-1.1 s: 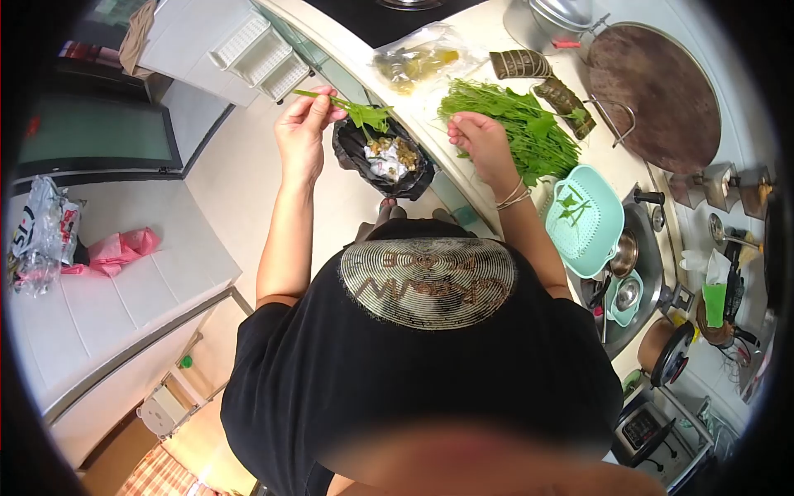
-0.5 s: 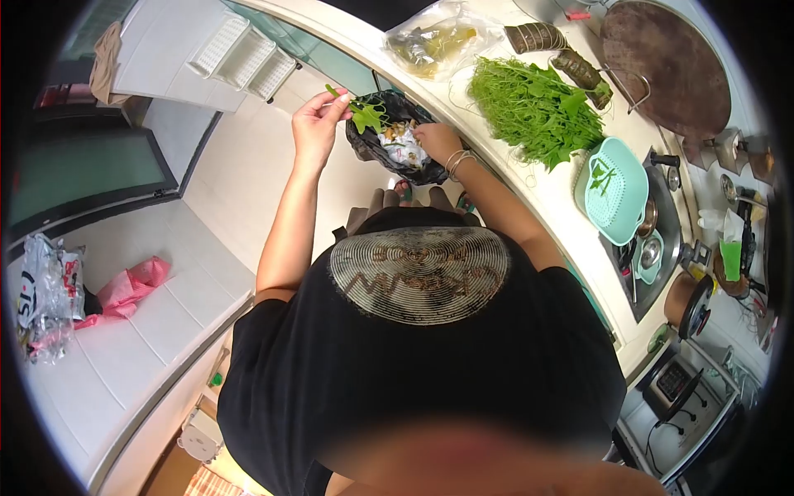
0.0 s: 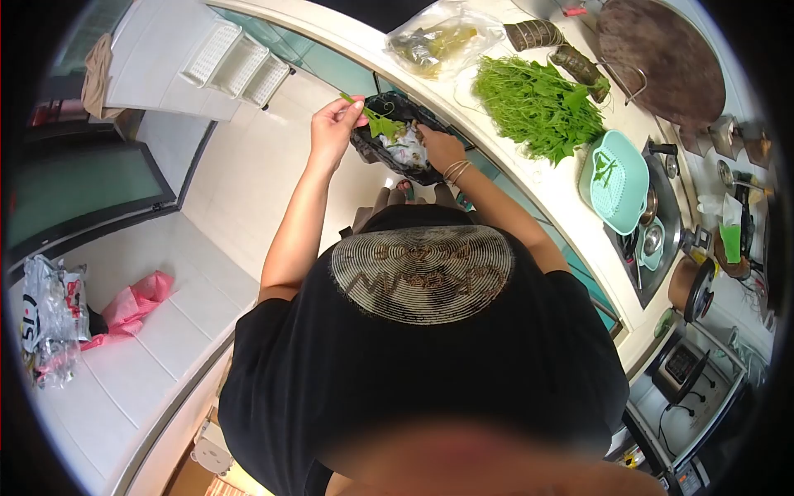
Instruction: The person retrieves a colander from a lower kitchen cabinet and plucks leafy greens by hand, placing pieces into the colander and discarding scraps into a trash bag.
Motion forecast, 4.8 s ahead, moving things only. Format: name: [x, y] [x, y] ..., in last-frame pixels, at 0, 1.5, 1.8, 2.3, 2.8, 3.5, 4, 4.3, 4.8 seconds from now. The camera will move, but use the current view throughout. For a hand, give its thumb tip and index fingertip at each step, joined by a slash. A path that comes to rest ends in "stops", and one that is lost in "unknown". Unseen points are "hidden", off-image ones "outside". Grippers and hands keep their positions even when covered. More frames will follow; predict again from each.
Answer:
leafy green sprig: [377, 122] [393, 128] [403, 130] [430, 144] [595, 186] [604, 185] [611, 185] stops
green stem with leaves: [600, 84] [600, 84] [600, 84] [600, 84] [600, 84] [595, 77] [642, 94] [645, 137] [652, 158]
left hand: [361, 104]/[363, 98] [387, 115]/[390, 110] [393, 115]/[396, 112] [450, 117]/[448, 109] [576, 87]/[572, 83] [587, 94]/[593, 80] [647, 105]/[647, 103] [656, 140]/[652, 137] [651, 170]/[647, 166]
right hand: [423, 142]/[422, 126] [399, 125]/[397, 121] [407, 118]/[404, 114] [448, 112]/[437, 112] [625, 187]/[641, 186] [645, 164]/[645, 150] [661, 171]/[660, 157] [650, 164]/[645, 146] [654, 189]/[653, 184]

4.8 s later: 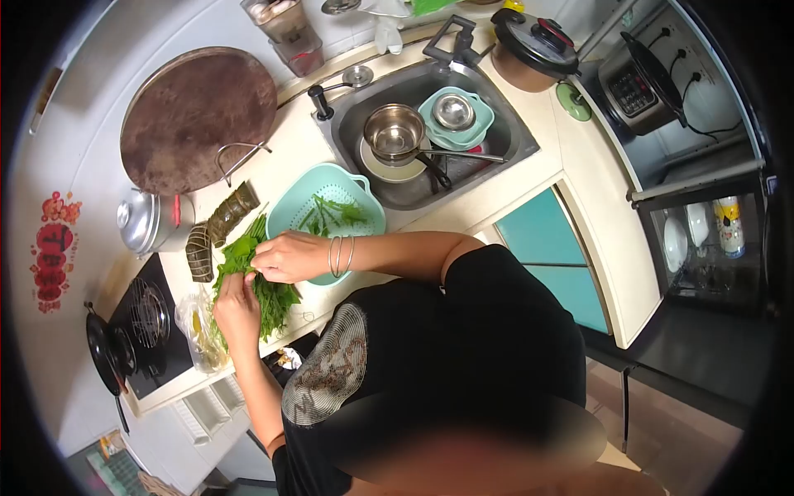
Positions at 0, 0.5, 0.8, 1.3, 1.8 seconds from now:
green stem with leaves: [243, 258] [223, 276] [252, 260] [235, 282] [236, 285]
left hand: [248, 276]/[244, 281] [242, 281]/[235, 290] [246, 273]/[239, 265] [218, 291]/[219, 284] [219, 296]/[223, 291]
right hand: [268, 272]/[265, 268] [258, 210]/[250, 216] [242, 256]/[234, 254] [246, 290]/[237, 282] [249, 290]/[236, 285]

